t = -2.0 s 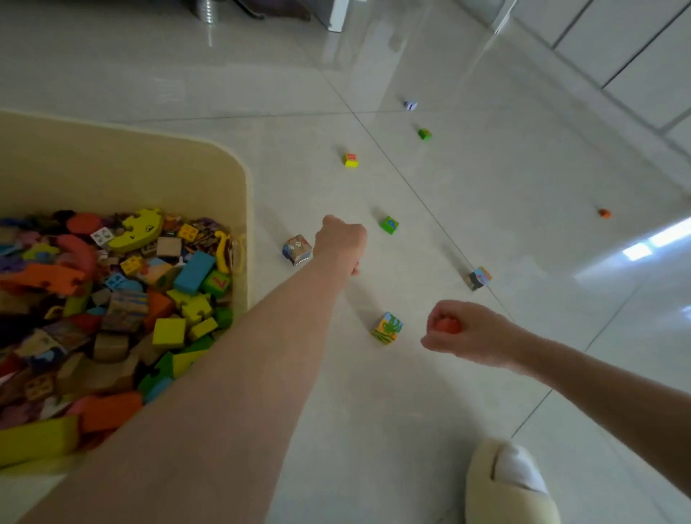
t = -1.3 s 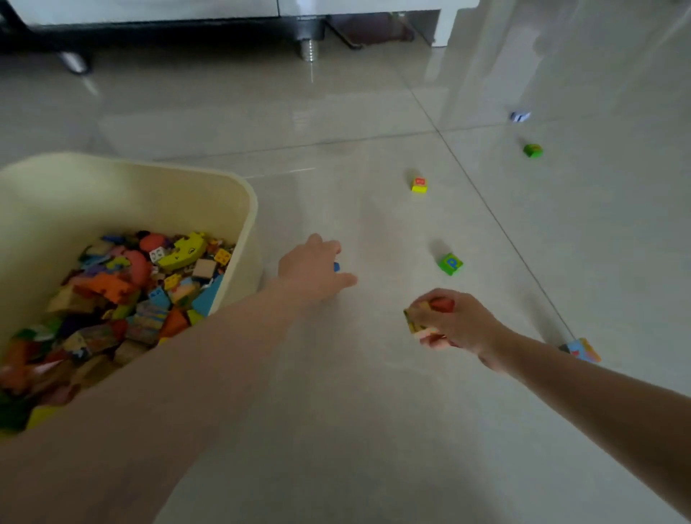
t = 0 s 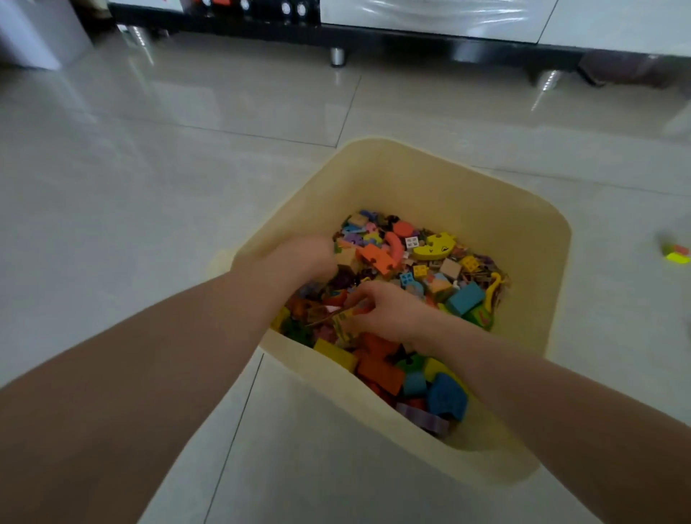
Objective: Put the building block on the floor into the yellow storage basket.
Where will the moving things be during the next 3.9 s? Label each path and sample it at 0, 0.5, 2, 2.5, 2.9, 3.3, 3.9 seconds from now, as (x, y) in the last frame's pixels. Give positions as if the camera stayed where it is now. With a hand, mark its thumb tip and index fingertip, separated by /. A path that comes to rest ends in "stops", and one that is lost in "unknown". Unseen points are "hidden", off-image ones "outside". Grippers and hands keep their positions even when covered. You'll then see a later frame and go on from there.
green block with blue face: outside outside hidden hidden hidden outside (677, 247)
yellow block with red face: (677, 254) (677, 254) (677, 254) (682, 253) outside outside outside
left hand: (323, 263)/(317, 269) (544, 204)/(549, 188) outside outside/(684, 243) outside outside outside
right hand: (334, 317)/(338, 302) (654, 265)/(647, 253) outside outside outside outside outside

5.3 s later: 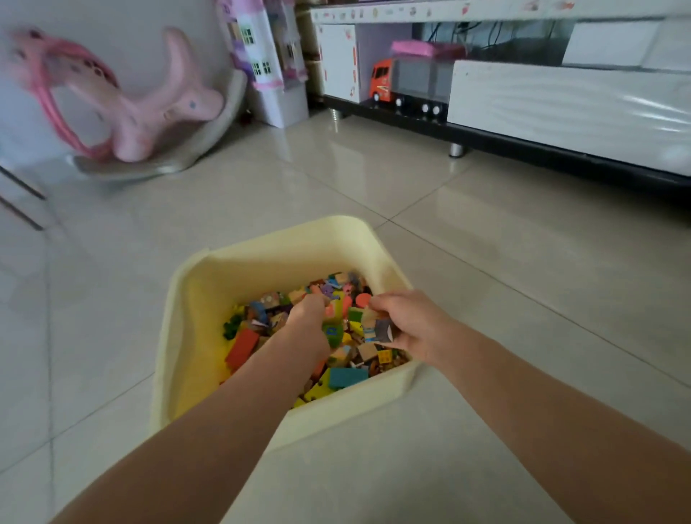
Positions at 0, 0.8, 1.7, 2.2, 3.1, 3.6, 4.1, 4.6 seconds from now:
green block with blue face: (333, 333) hidden hidden hidden hidden hidden hidden (422, 307)
yellow block with red face: (327, 310) hidden hidden hidden hidden hidden hidden (384, 309)
lavender striped animal block: outside outside hidden hidden hidden hidden outside (328, 280)
small orange block: hidden hidden hidden hidden hidden hidden outside (313, 267)
left hand: (330, 304)/(336, 309) outside outside unknown
right hand: (365, 304)/(362, 307) outside outside unknown

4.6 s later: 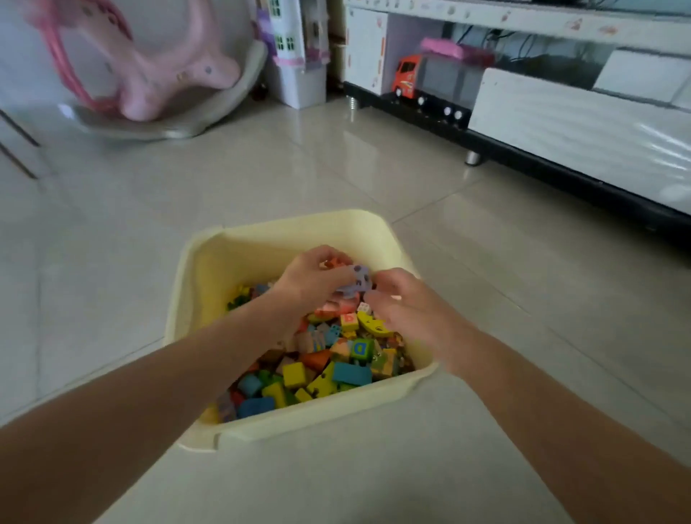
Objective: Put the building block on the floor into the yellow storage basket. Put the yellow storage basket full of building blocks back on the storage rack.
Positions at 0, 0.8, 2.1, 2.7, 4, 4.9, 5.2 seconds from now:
yellow storage basket: (302, 330) (374, 344) (419, 324) hidden outside outside outside
lavender striped animal block: (357, 281) (332, 209) stops
left hand: (355, 276)/(355, 271) (317, 303)/(313, 268) (288, 279)/(275, 287) unknown
right hand: (363, 284)/(363, 273) (502, 329)/(464, 313) (558, 343)/(568, 346) outside outside outside outside

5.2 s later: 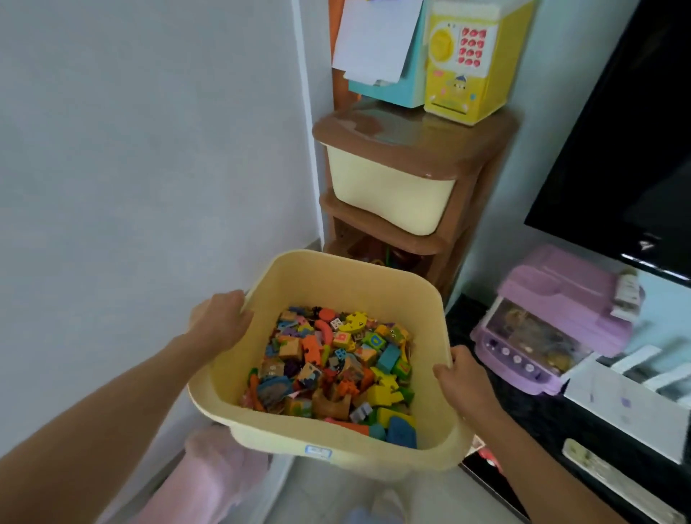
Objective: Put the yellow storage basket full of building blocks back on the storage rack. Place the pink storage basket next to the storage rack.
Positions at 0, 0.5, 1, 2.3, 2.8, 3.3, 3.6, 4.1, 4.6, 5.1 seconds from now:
yellow storage basket: (335, 365) (334, 298) (317, 276) (328, 267) (352, 245) (366, 239) (369, 243) (362, 255) stops
left hand: (248, 303)/(237, 309) (283, 239)/(271, 241) (287, 215)/(278, 218) (261, 299)/(288, 286) (325, 235)/(346, 205) (336, 218)/(339, 222) (341, 234)/(348, 217) (301, 274)/(300, 254) (66, 456)/(41, 437) outside
right hand: (436, 364)/(441, 360) (415, 313)/(421, 313) (382, 292)/(388, 292) (307, 324)/(318, 313) (384, 281)/(403, 245) (403, 261)/(397, 251) (401, 262)/(396, 252) (361, 265)/(363, 233) (155, 405)/(113, 373) outside

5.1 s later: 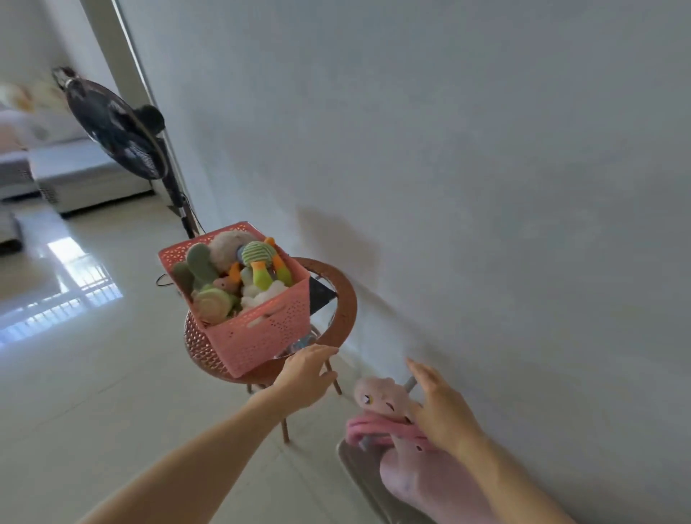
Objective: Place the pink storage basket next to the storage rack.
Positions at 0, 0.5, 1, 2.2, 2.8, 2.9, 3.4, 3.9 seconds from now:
pink basket of plush toys: (238, 297) (258, 305) (259, 312) (341, 345) (569, 489) outside outside outside
left hand: (331, 371)/(337, 353) (211, 323)/(204, 311) (217, 315)/(200, 317) (243, 434)/(249, 403) outside outside outside outside
right hand: (405, 390)/(403, 349) (280, 314)/(287, 297) (292, 280)/(309, 280) (363, 388)/(369, 368) outside outside unknown

